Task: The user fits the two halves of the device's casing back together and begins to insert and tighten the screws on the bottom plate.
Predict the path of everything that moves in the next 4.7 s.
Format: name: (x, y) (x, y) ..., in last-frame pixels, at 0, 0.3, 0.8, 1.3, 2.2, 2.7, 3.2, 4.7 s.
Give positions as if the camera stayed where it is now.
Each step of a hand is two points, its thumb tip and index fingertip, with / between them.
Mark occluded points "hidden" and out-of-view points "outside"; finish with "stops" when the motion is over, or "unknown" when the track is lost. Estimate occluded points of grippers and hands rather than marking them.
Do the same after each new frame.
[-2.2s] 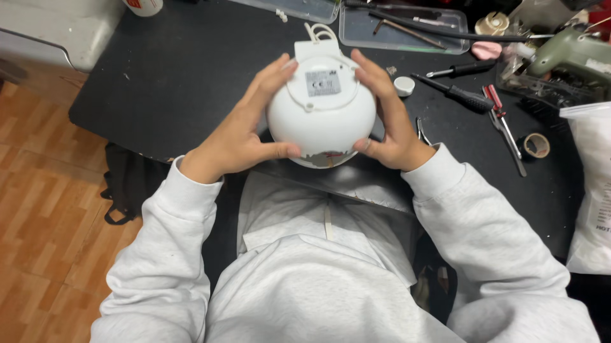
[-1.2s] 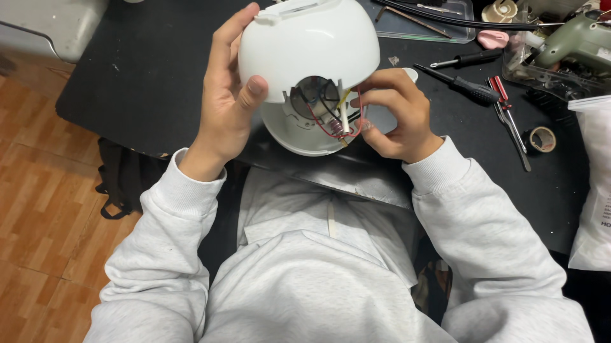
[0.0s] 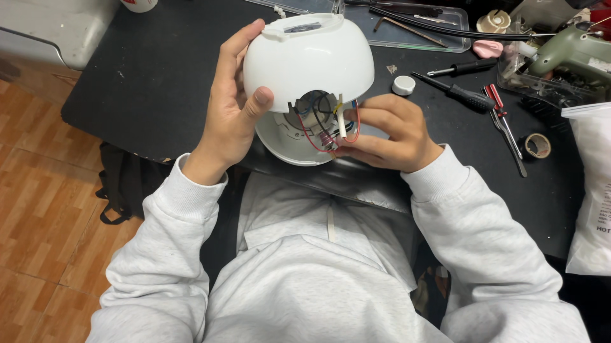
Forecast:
white dome casing half with label: (308, 60) (309, 61) (312, 64) (311, 66) (301, 63) (307, 74) (316, 87) (304, 103)
white casing half with wiring: (303, 135) (303, 135) (303, 135) (303, 135) (303, 135) (303, 135) (303, 135) (304, 160)
left hand: (266, 92)/(259, 26) (270, 93)/(260, 27) (277, 98)/(266, 33) (279, 101)/(267, 36) (256, 93)/(249, 31) (267, 113)/(258, 42) (287, 136)/(273, 63) (279, 157)/(260, 84)
right hand: (331, 149)/(341, 136) (321, 145)/(326, 138) (301, 137)/(302, 134) (295, 134)/(299, 130) (371, 88)/(363, 76) (351, 109)/(343, 97) (338, 110)/(352, 93) (330, 147)/(349, 71)

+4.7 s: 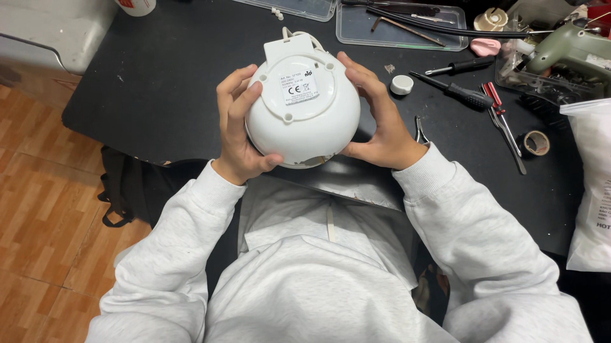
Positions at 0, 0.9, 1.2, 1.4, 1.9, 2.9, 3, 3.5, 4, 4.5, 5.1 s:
white dome casing half with label: (303, 105) (304, 108) (304, 111) (307, 114) (308, 104) (331, 88) (331, 89) (332, 89) (330, 89) (325, 83) (326, 85)
white casing half with wiring: (303, 164) (305, 166) (306, 170) (307, 172) (301, 161) (327, 145) (329, 148) (330, 148) (329, 148) (322, 145) (323, 146)
left hand: (279, 159)/(259, 88) (295, 169)/(264, 94) (304, 174)/(266, 98) (315, 185)/(270, 104) (292, 174)/(245, 67) (308, 149)/(292, 45) (308, 151)/(294, 41) (301, 133)/(296, 45) (302, 135)/(294, 48) (295, 131)/(285, 47) (295, 136)/(285, 49)
right hand: (330, 149)/(347, 73) (336, 127)/(339, 66) (340, 107)/(343, 68) (372, 105)/(352, 71) (336, 145)/(361, 61) (345, 141)/(356, 75) (348, 145)/(358, 76) (351, 144)/(359, 74) (347, 156)/(359, 65) (343, 142)/(364, 80) (339, 137)/(358, 96)

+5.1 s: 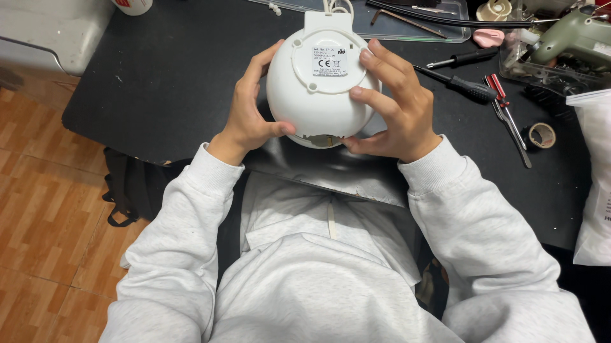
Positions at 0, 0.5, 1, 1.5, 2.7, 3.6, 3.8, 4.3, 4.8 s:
white casing half with wiring: (318, 142) (318, 142) (317, 140) (317, 140) (318, 143) (317, 145) (317, 144) (316, 145) (309, 126)
left hand: (292, 133)/(280, 45) (298, 135)/(282, 47) (297, 135)/(281, 48) (298, 136)/(279, 51) (296, 137)/(271, 49) (301, 140)/(273, 51) (302, 140)/(274, 52) (303, 143)/(270, 55) (302, 141)/(269, 54)
right hand: (337, 133)/(355, 91) (338, 135)/(357, 91) (338, 133)/(356, 108) (342, 130)/(366, 113) (353, 123)/(363, 110) (338, 129)/(360, 90) (340, 132)/(358, 87) (334, 141)/(363, 84) (376, 113)/(384, 111)

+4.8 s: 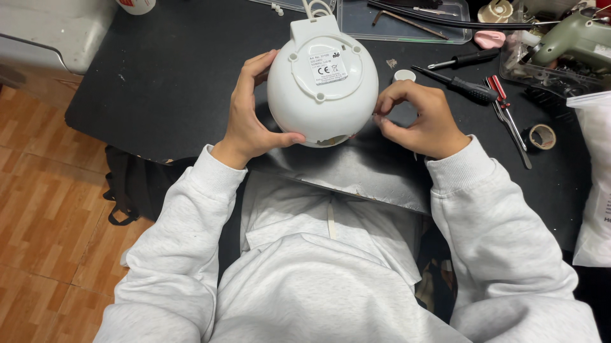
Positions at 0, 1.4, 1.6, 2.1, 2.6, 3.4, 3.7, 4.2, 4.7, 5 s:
white dome casing half with label: (323, 86) (323, 64) (322, 64) (322, 61) (321, 59) (320, 61) (318, 61) (311, 57) stops
left hand: (304, 141)/(272, 54) (297, 98)/(272, 51) (298, 100)/(271, 54) (295, 102)/(269, 55) (289, 98)/(268, 51) (289, 97)/(266, 49) (288, 95)/(265, 47) (273, 84)/(260, 47) stops
right hand: (378, 114)/(386, 111) (349, 135)/(360, 120) (356, 123)/(364, 116) (363, 116)/(344, 113) (312, 137)/(307, 110) (297, 131)/(308, 114) (297, 132)/(292, 105) (300, 126)/(291, 105) (314, 162)/(305, 144) (380, 106)/(371, 108)

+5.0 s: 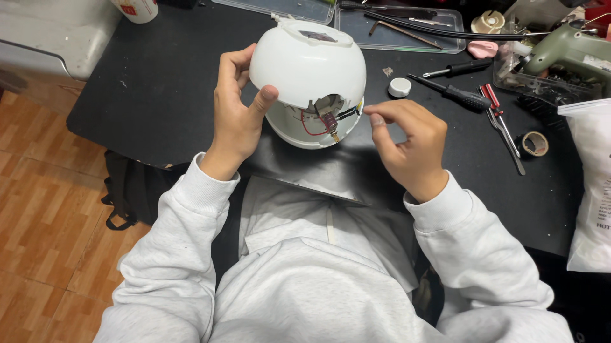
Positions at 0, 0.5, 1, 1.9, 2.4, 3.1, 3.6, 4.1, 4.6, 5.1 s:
white dome casing half with label: (308, 63) (308, 64) (309, 64) (311, 70) (312, 75) (316, 91) (310, 91) stops
white casing half with wiring: (310, 124) (310, 124) (310, 124) (310, 124) (310, 124) (310, 143) stops
left hand: (272, 90)/(257, 55) (275, 93)/(257, 54) (277, 93)/(257, 53) (282, 102)/(256, 56) (293, 113)/(258, 58) (306, 140)/(265, 70) (308, 145)/(263, 71) (303, 140)/(260, 67) (302, 143)/(262, 74) (321, 144)/(256, 63)
right hand: (376, 112)/(368, 114) (362, 117)/(360, 108) (351, 113)/(351, 117) (382, 101)/(371, 107) (341, 116)/(343, 38) (335, 129)/(339, 68) (330, 131)/(333, 84) (328, 131)/(329, 84) (329, 128)/(327, 84) (333, 123)/(327, 81)

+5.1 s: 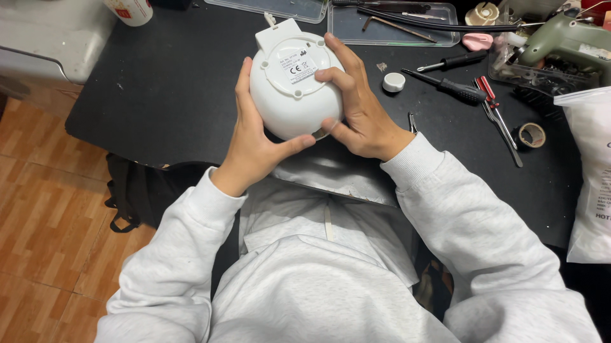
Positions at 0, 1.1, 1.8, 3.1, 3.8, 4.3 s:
white dome casing half with label: (297, 86) (305, 74) (305, 79) (305, 85) (294, 63) (295, 59)
white casing half with wiring: (304, 138) (308, 129) (307, 134) (306, 138) (302, 118) (317, 108)
small white round knob: (393, 83) (393, 83) (393, 83) (393, 83) (391, 83) (385, 68)
left hand: (313, 140)/(246, 61) (287, 128)/(271, 21) (302, 142)/(263, 33) (283, 121)/(271, 42) (296, 120)/(244, 36) (313, 110)/(244, 43)
right hand: (324, 119)/(316, 77) (320, 91)/(315, 49) (320, 95)/(322, 57) (335, 96)/(318, 59) (381, 59)/(387, 55) (388, 85)/(370, 56)

